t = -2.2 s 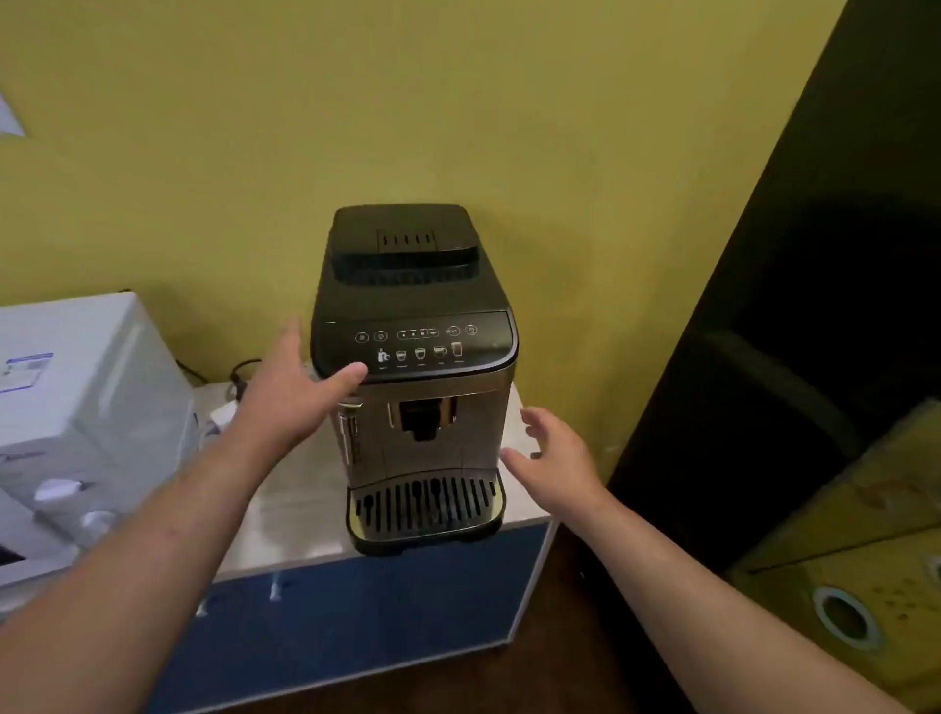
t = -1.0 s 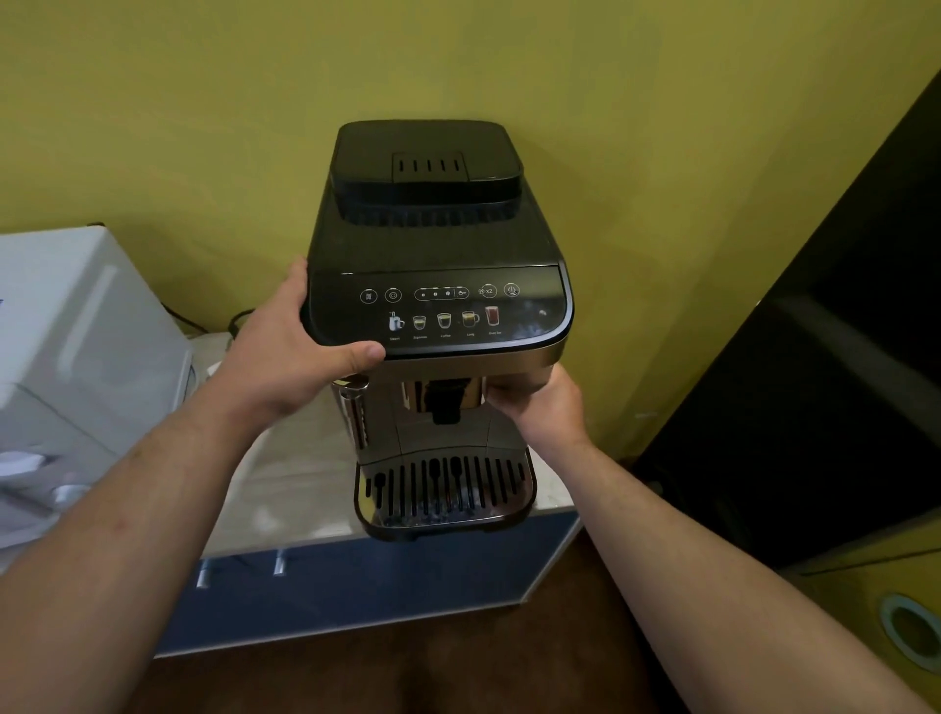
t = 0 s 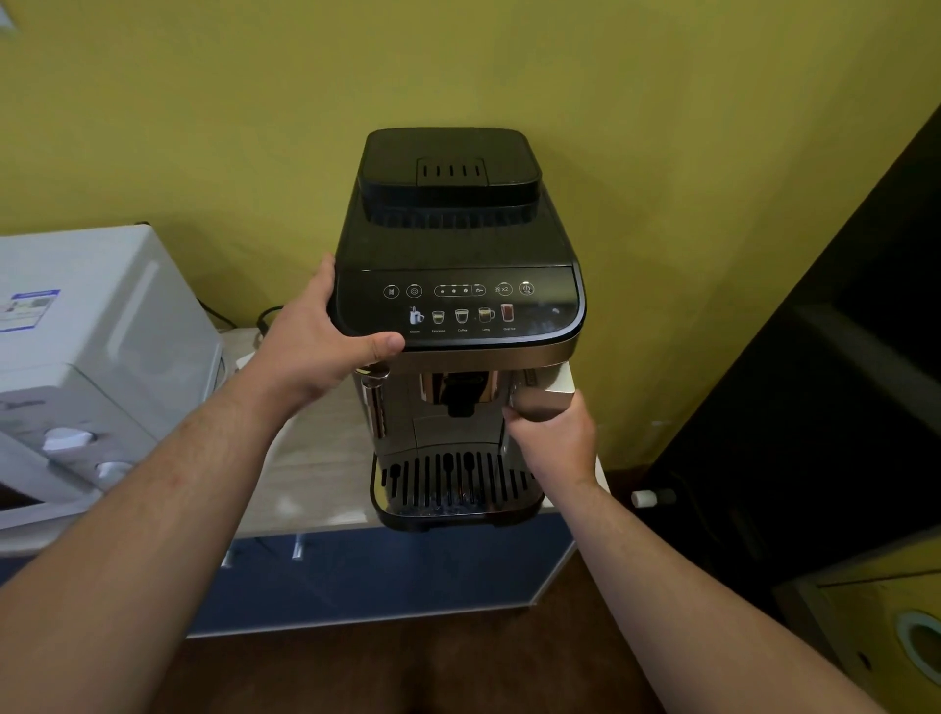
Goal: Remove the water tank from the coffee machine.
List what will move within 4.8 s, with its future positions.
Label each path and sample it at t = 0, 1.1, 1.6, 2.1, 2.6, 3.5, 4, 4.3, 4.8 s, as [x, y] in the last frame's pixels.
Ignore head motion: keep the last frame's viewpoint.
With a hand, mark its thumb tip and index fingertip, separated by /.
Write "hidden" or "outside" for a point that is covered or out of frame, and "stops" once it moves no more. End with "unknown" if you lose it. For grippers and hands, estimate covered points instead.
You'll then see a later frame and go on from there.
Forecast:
clear water tank with silver end panel: [538, 417] [547, 426] [550, 440] [561, 462] [573, 496] [618, 638] [660, 678] [684, 670] [779, 646]
narrow clear plastic tank lid: hidden [544, 380] [549, 394] [558, 418] [574, 450] [618, 593] [670, 652] [714, 665] [733, 609]
left hand: [406, 341]/[351, 254] [406, 341]/[358, 253] [402, 340]/[361, 257] [401, 340]/[358, 254] [400, 342]/[371, 267] [607, 576]/[580, 591] [671, 635]/[644, 667] [693, 638]/[679, 673] [696, 584]/[693, 626]
right hand: [503, 404]/[541, 396] [509, 449]/[550, 434] [510, 469]/[556, 451] [521, 521]/[571, 492] [535, 585]/[584, 551] outside outside outside outside

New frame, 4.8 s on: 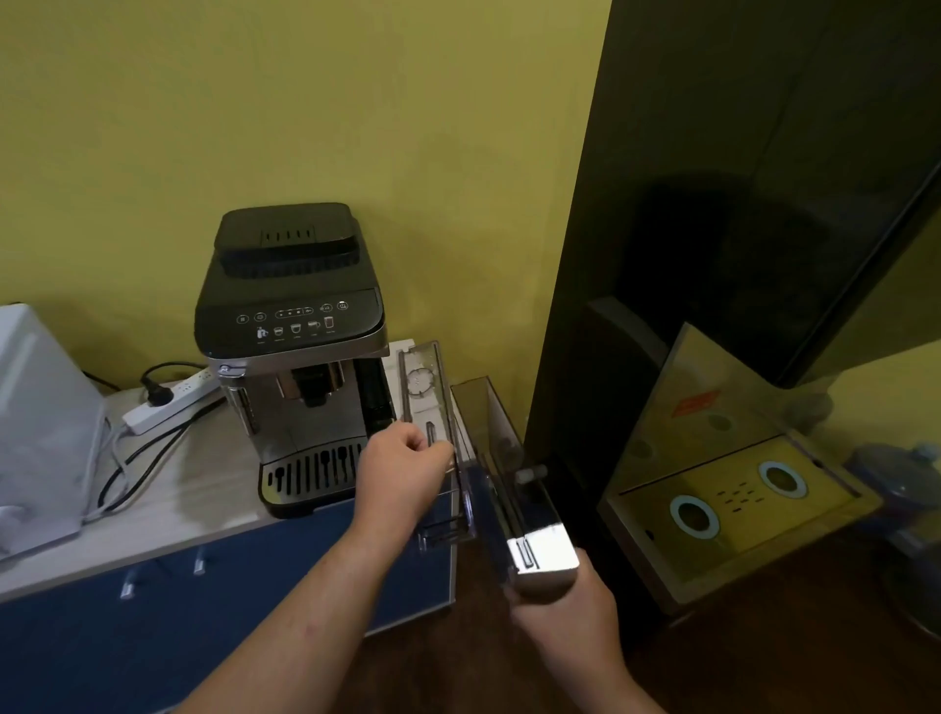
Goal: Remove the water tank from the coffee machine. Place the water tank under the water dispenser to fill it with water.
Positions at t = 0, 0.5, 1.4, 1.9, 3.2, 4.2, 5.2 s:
clear water tank with silver end panel: [509, 486] [544, 430] [517, 386] [514, 385] [591, 492] [793, 638] outside
narrow clear plastic tank lid: [432, 440] [432, 438] [425, 411] [426, 432] stops
left hand: [437, 448]/[425, 462] [435, 448]/[428, 463] [426, 416]/[417, 423] [422, 411]/[409, 415] [453, 376]/[485, 393] [636, 489]/[658, 468] outside
right hand: [499, 606]/[534, 548] [550, 504]/[575, 461] [517, 433]/[545, 406] [513, 431]/[539, 406] [684, 569]/[697, 491] outside outside

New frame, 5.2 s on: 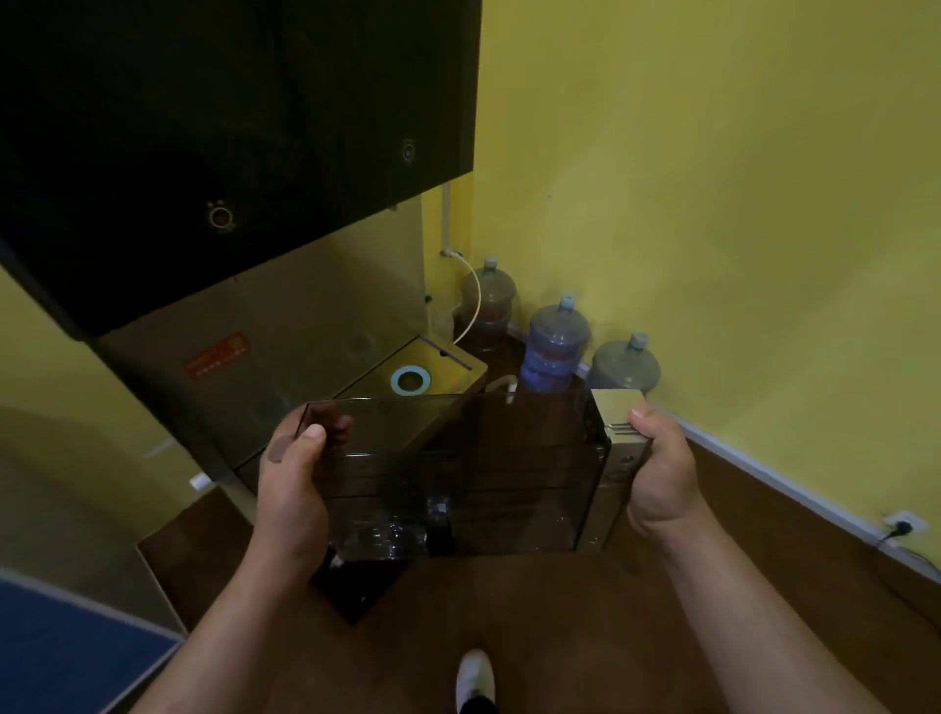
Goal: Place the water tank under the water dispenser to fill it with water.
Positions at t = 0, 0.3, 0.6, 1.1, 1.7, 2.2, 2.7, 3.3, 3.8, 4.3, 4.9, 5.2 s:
clear water tank with silver end panel: [468, 474] [476, 385] [470, 342] [477, 297] [463, 288] [458, 284] [447, 272] [434, 259] stops
left hand: [320, 426]/[347, 409] [354, 362]/[365, 356] [364, 322]/[360, 326] [383, 309]/[378, 308] [384, 325]/[374, 307] [371, 323]/[352, 324] [402, 247]/[394, 235] [427, 217]/[402, 166] [419, 214]/[390, 165] [352, 259]/[334, 271] [351, 263]/[363, 257] [352, 269]/[366, 260]
right hand: [625, 408]/[590, 415] [590, 324]/[570, 327] [563, 280]/[545, 290] [526, 229]/[524, 248] [485, 219]/[480, 237] [488, 218]/[480, 225] [477, 209]/[467, 219] [465, 195]/[460, 205] [463, 194]/[462, 203] [461, 195]/[458, 200] stops

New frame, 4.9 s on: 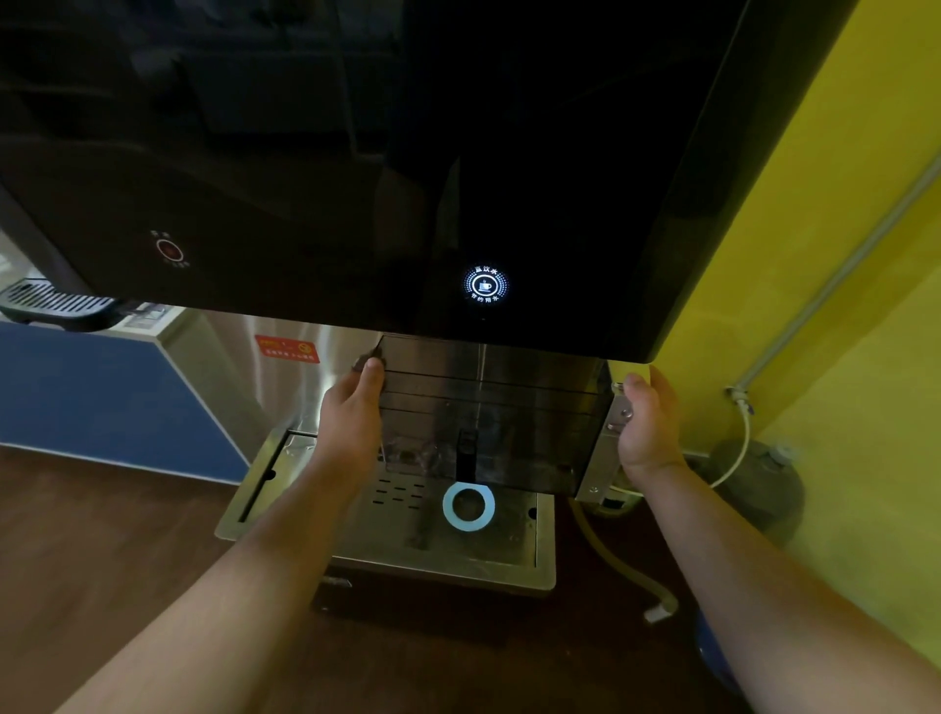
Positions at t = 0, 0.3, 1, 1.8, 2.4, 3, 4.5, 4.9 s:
right hand: [628, 374]/[616, 377] [631, 376]/[617, 374] [622, 364]/[617, 349] [620, 389]/[611, 377] [622, 385]/[612, 375] [622, 383]/[614, 375] [626, 379]/[621, 374] [612, 368]/[616, 346]

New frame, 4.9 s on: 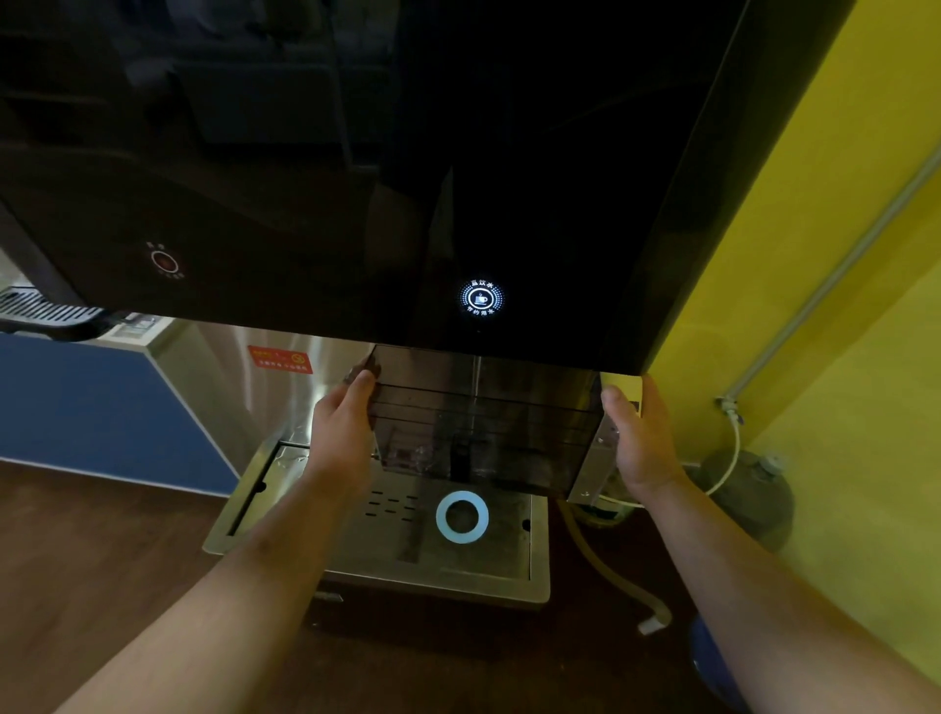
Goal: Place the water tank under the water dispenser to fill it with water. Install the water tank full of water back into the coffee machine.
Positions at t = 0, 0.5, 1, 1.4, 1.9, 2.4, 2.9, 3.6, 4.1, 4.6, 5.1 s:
clear water tank with silver end panel: [490, 425] [489, 428] [491, 428] [499, 431] [502, 429] [492, 432] [467, 463] [259, 529] outside outside outside
left hand: [368, 377]/[387, 376] [367, 378]/[387, 374] [326, 376]/[345, 374] [491, 382]/[483, 297] [486, 380]/[470, 281] [341, 377]/[339, 369] [312, 417]/[351, 410] [57, 527]/[90, 502] outside outside outside
right hand: [606, 380]/[609, 358] [612, 391]/[600, 382] [618, 387]/[605, 382] [612, 387]/[597, 384] [620, 378]/[602, 369] [624, 389]/[604, 383] [604, 412]/[583, 410] [410, 447]/[396, 445] [146, 447]/[134, 435] outside outside

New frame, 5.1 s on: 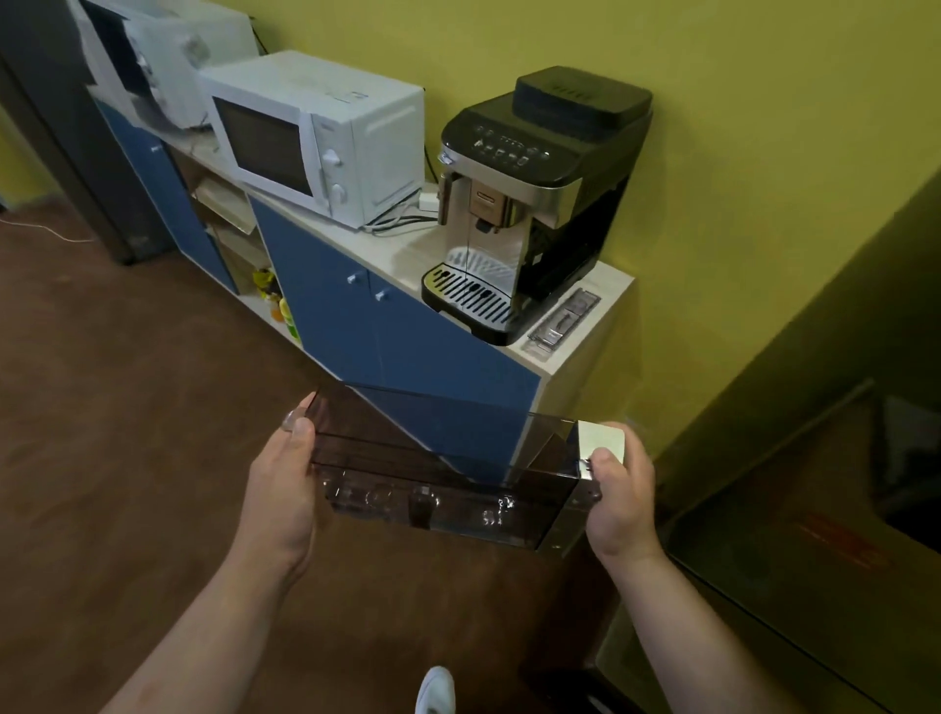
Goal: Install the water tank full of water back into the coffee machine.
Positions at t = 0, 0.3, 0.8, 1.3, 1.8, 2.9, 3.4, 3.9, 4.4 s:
clear water tank with silver end panel: [456, 468] [440, 392] [425, 304] [433, 256] [461, 244] [461, 242] [462, 255] stops
narrow clear plastic tank lid: [563, 322] [563, 322] [563, 322] [563, 322] [563, 322] [563, 322] [563, 322] [561, 318] [617, 313]
left hand: [301, 421]/[328, 404] [312, 346]/[340, 335] [344, 266]/[358, 250] [383, 248]/[385, 208] [409, 241]/[412, 205] [418, 240]/[425, 205] stops
right hand: [591, 446]/[577, 435] [560, 372]/[553, 371] [526, 295]/[523, 296] [514, 264]/[514, 257] [532, 251]/[532, 243] [544, 241]/[544, 246] [562, 314]/[576, 315] [570, 321]/[566, 323] [624, 315]/[620, 327]

